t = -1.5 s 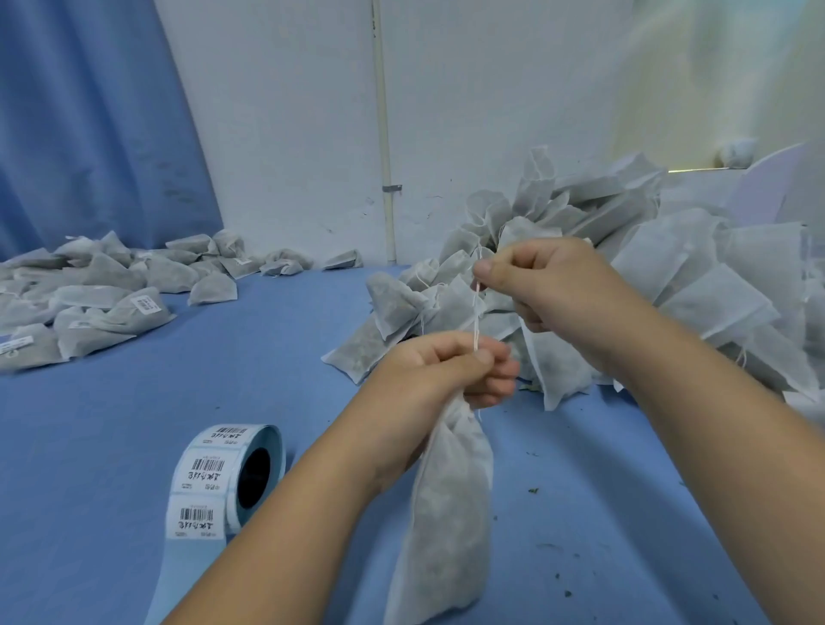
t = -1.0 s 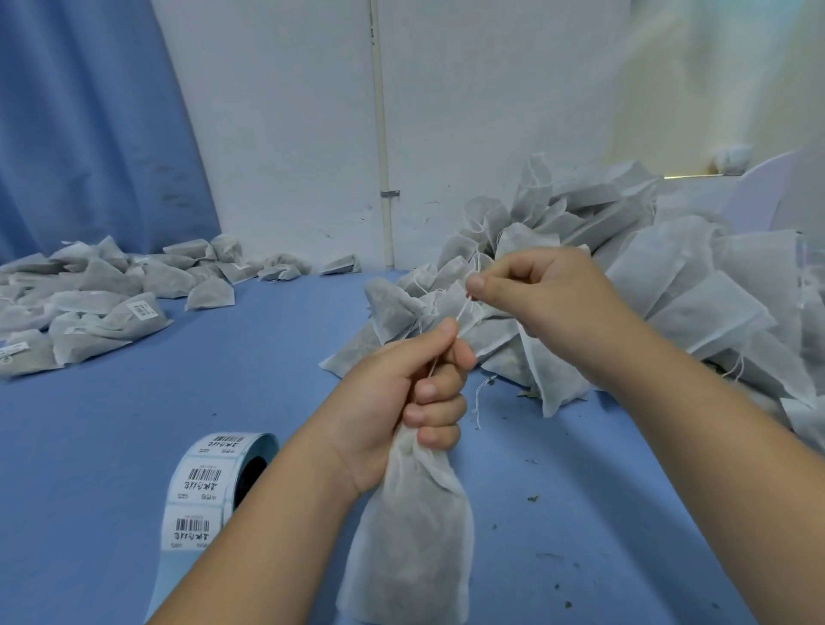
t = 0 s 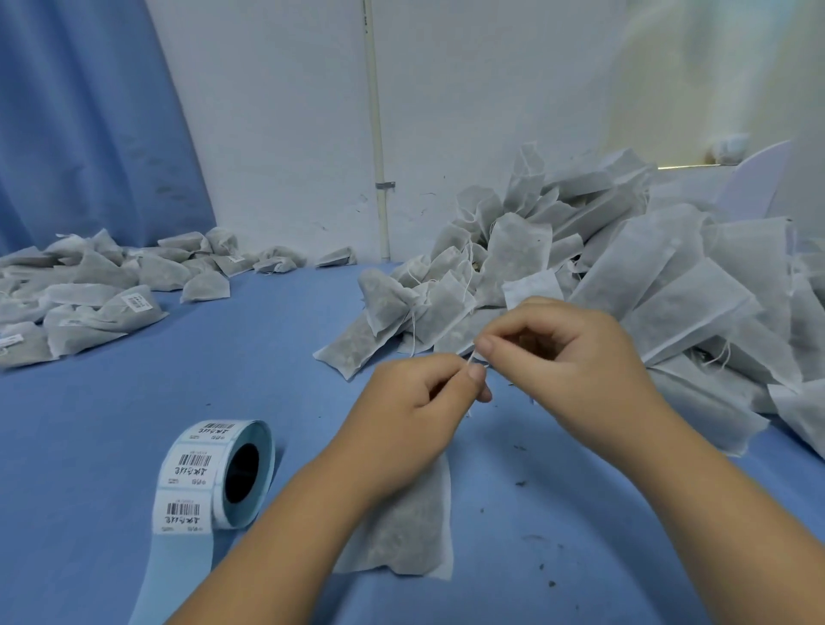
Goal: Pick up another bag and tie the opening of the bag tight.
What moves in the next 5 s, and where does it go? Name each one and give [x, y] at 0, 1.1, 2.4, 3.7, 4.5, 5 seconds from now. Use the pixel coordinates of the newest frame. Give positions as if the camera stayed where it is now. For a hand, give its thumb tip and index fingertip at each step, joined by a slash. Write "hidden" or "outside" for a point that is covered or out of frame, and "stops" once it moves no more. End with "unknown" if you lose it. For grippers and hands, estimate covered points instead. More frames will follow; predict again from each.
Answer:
white filled drawstring bag: [405, 515] [418, 544] [437, 532] [425, 525] stops
left hand: [477, 364]/[488, 409] [467, 361]/[456, 396] [460, 355]/[457, 390] [466, 359]/[456, 415] [480, 409]/[457, 431] [475, 407]/[459, 427]
right hand: [478, 346]/[479, 358] [467, 372]/[462, 393] [467, 390]/[485, 402] [463, 394]/[454, 413] [473, 409]/[478, 408] [462, 413]/[477, 416]

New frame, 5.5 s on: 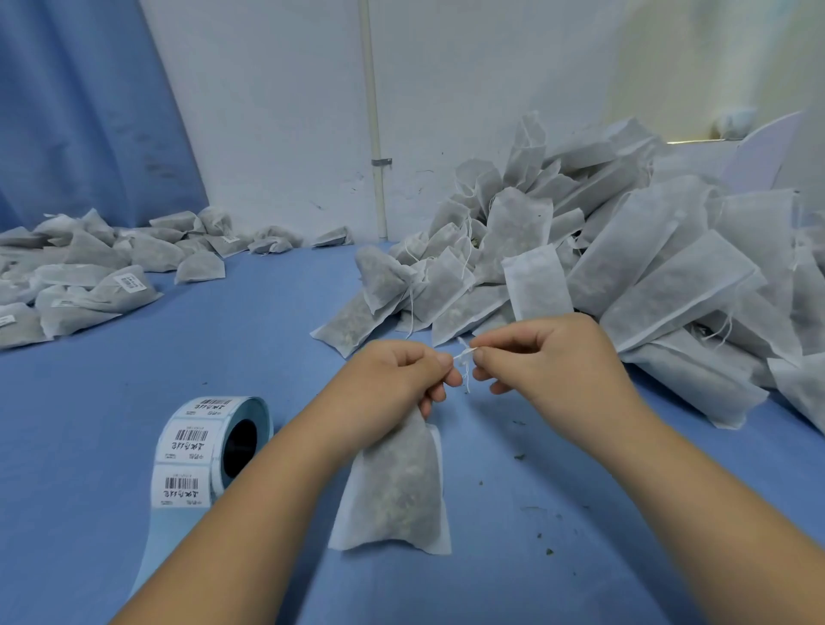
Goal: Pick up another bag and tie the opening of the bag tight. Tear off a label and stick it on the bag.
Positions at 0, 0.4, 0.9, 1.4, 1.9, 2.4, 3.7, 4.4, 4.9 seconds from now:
white filled drawstring bag: [393, 483] [395, 483] [380, 471] [385, 472] [417, 411] [418, 404] [413, 401] [177, 301] [140, 335]
roll of barcode labels on blue backing: [215, 450] [215, 450] [215, 450] [215, 450] [215, 450] [215, 450] [215, 450] [196, 459] [232, 363]
white barcode label: [181, 487] [181, 487] [181, 487] [181, 487] [181, 487] [181, 487] [181, 487] [135, 518] [209, 422]
left hand: [450, 355]/[462, 386] [444, 361]/[454, 394] [409, 382]/[411, 405] [418, 381]/[403, 399] [406, 335]/[412, 357] [404, 323]/[420, 342] [425, 390]/[431, 390] [159, 281]/[177, 258] [138, 320]/[142, 313]
right hand: [477, 352]/[466, 352] [479, 360]/[463, 350] [511, 370]/[496, 364] [526, 338]/[513, 343] [453, 392]/[442, 397] [445, 395]/[432, 402] [431, 418]/[416, 416] [208, 422]/[242, 472] [235, 363]/[232, 372]

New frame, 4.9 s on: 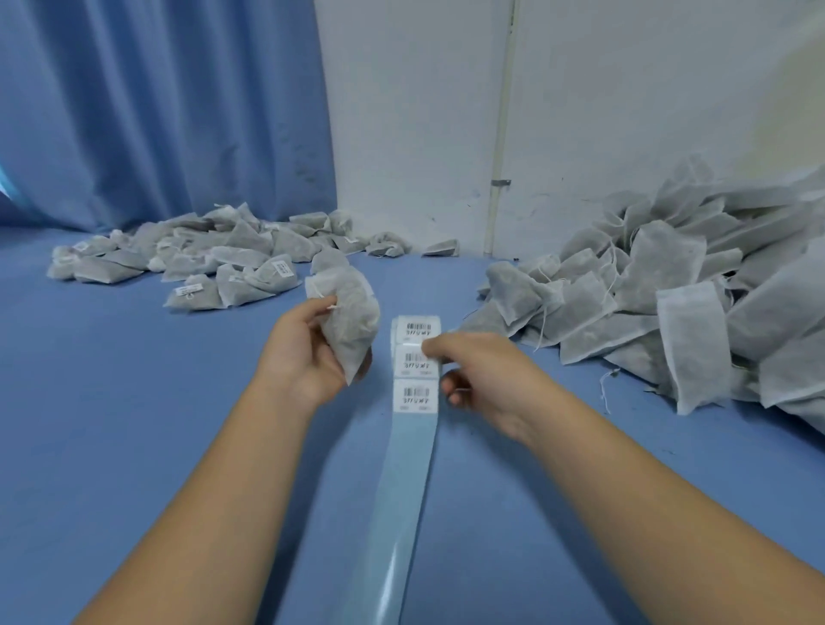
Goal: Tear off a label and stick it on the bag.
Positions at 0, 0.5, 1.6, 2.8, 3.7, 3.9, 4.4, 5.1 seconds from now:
white filled drawstring bag: [347, 316] [396, 343] [382, 397] [386, 413] [372, 410] [358, 387] [386, 320] [535, 371]
roll of barcode labels on blue backing: [415, 350] [428, 359] [428, 352] [433, 346] [428, 356] stops
white barcode label: [415, 396] [426, 394] [425, 367] [416, 357] [474, 349] [470, 351] [507, 351] [597, 463]
left hand: [346, 303]/[352, 298] [394, 331]/[407, 330] [368, 376]/[399, 389] [409, 380]/[421, 388] [384, 378]/[392, 394] [356, 357]/[367, 373] [377, 306]/[388, 285] [524, 367]/[541, 358]
right hand: [422, 350]/[416, 358] [434, 357]/[426, 362] [439, 375]/[442, 361] [420, 373]/[412, 378] [497, 347]/[486, 351] [491, 348]/[481, 353] [523, 342]/[519, 352] [586, 455]/[595, 456]

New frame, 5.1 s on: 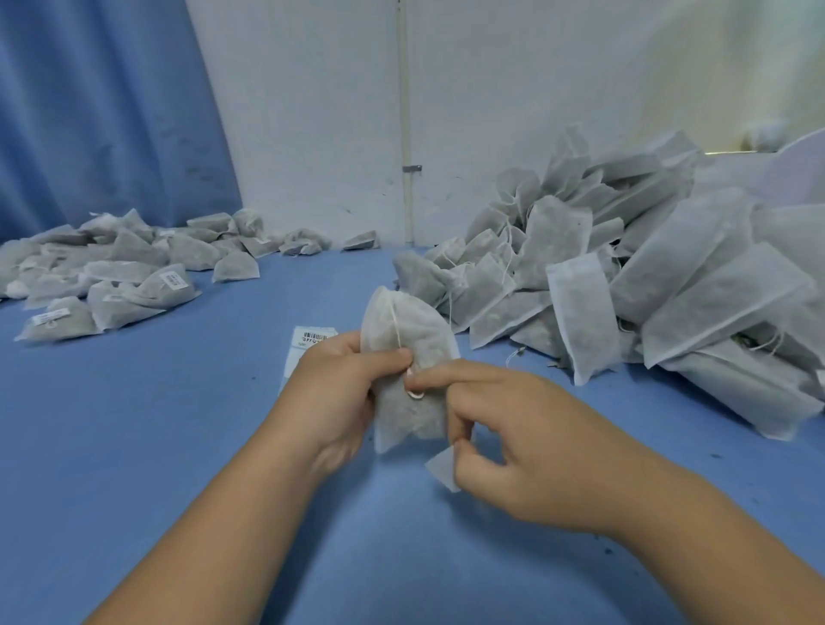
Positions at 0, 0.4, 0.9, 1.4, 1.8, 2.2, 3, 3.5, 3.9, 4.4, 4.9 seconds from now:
white filled drawstring bag: [410, 367] [417, 381] [439, 384] [427, 377] [425, 373] [444, 363] [458, 376] [454, 345] [380, 307] [212, 253] [235, 266]
white barcode label: [446, 468] [450, 467] [492, 379] [433, 378] [426, 370] [448, 368] [461, 379] [455, 355] [354, 294] [166, 238] hidden
left hand: [408, 362]/[422, 351] [410, 366]/[419, 378] [427, 366]/[435, 366] [415, 362]/[418, 370] [419, 354]/[431, 354] [440, 385]/[440, 350] [454, 386]/[467, 358] [434, 325]/[446, 325] [351, 301]/[356, 311] [159, 255]/[159, 258] [217, 278]/[223, 277]
right hand: [457, 452]/[467, 453] [460, 444]/[469, 450] [486, 352]/[489, 365] [449, 396]/[461, 409] [431, 421]/[433, 419] [474, 346]/[478, 341] [466, 352]/[459, 380] [444, 382]/[438, 338] [341, 313]/[333, 305] [263, 279]/[253, 281] [318, 302]/[309, 310]

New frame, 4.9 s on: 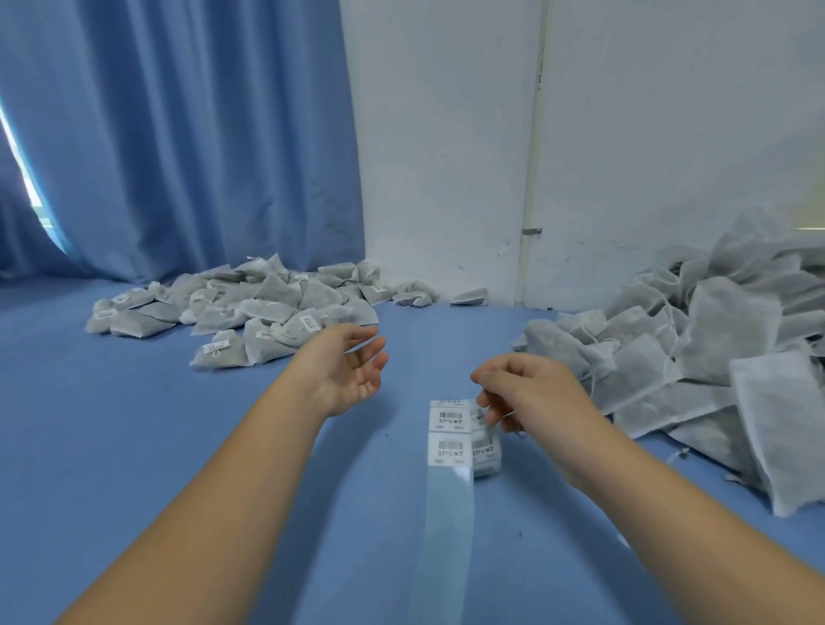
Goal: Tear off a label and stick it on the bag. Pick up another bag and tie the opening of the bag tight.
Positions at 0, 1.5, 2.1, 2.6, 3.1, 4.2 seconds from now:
white filled drawstring bag: [785, 429] [801, 417] [727, 466] [741, 508] [724, 481] [702, 536]
left hand: [375, 337]/[382, 337] [724, 441]/[733, 436] [780, 455]/[781, 467] [773, 462]/[779, 476] [762, 469]/[766, 447] [725, 451]/[774, 489]
right hand: [479, 376]/[471, 384] [795, 452]/outside [755, 518]/[765, 496] [816, 477]/outside outside outside

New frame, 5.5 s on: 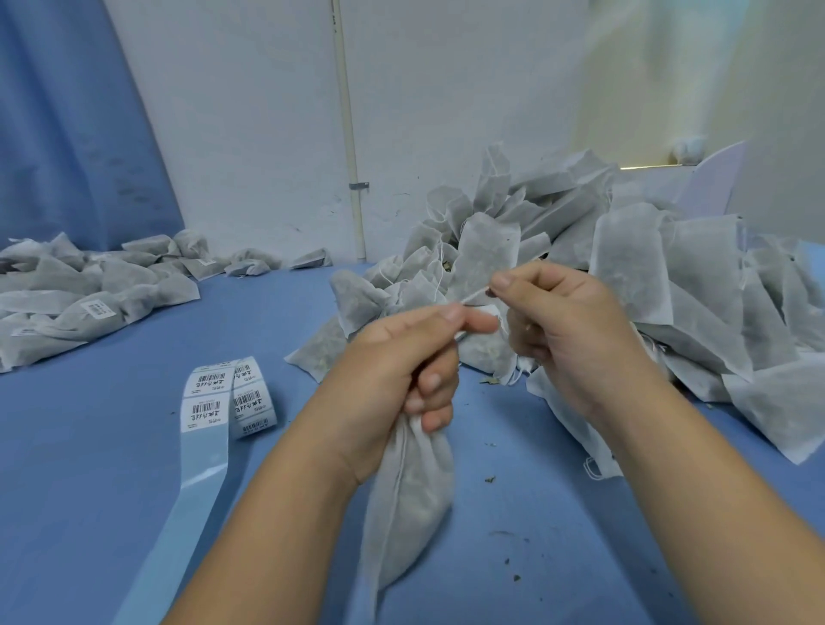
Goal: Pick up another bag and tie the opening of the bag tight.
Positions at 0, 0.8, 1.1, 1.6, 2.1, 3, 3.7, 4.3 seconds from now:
white filled drawstring bag: [410, 496] [438, 504] [434, 503] [440, 493] [435, 503] [425, 505] [426, 503] [431, 508]
left hand: [464, 313]/[504, 332] [485, 336]/[489, 360] [479, 324]/[509, 355] [447, 312]/[458, 338] [466, 329]/[460, 366] [452, 308]/[460, 353] [449, 307]/[455, 352] [452, 317]/[444, 359]
right hand: [492, 278]/[496, 298] [472, 321]/[479, 326] [470, 303]/[483, 315] [461, 315]/[455, 333] [460, 344]/[461, 363] [459, 324]/[456, 321] [449, 335]/[440, 325] [454, 341]/[443, 355]

